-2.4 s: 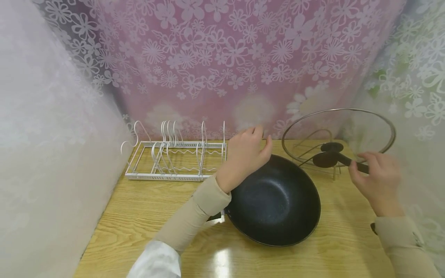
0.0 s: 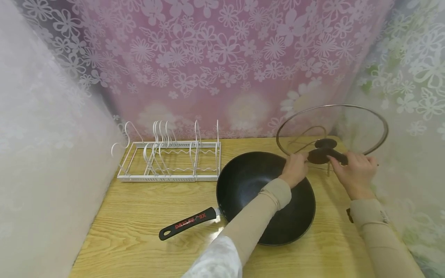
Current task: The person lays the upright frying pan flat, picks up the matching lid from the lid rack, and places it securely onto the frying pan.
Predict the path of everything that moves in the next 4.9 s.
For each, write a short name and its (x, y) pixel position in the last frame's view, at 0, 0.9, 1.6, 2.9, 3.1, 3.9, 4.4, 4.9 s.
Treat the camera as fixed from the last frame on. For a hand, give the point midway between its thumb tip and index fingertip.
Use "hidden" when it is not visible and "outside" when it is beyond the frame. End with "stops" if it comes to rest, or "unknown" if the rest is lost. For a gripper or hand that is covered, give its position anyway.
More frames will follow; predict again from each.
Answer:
glass pan lid with black handle: (332, 135) (337, 132) (344, 125) (370, 109) (373, 108) (366, 118) (361, 125) (357, 137)
left hand: (311, 159) (310, 159) (311, 157) (308, 160) (300, 157) (259, 171) (237, 179) (219, 191)
right hand: (341, 156) (343, 152) (349, 149) (368, 141) (370, 142) unknown

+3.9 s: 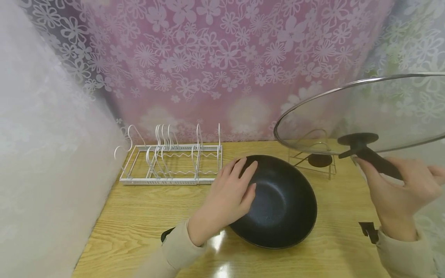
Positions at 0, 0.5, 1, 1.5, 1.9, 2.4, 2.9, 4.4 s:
glass pan lid with black handle: (365, 122) (360, 128) (356, 139) (348, 144) (340, 150) (318, 163) (300, 173) (280, 185)
left hand: (260, 173) (238, 181) (221, 194) (212, 209) (210, 217) (210, 221) stops

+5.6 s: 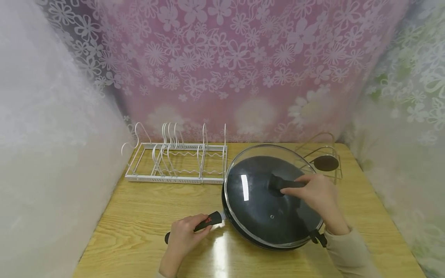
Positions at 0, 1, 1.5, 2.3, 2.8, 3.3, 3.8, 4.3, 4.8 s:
glass pan lid with black handle: (275, 195) (271, 199) (269, 201) stops
right hand: (292, 186) (287, 187) (286, 188) (284, 188) (289, 191) (289, 192) (288, 191) (286, 192) (285, 193)

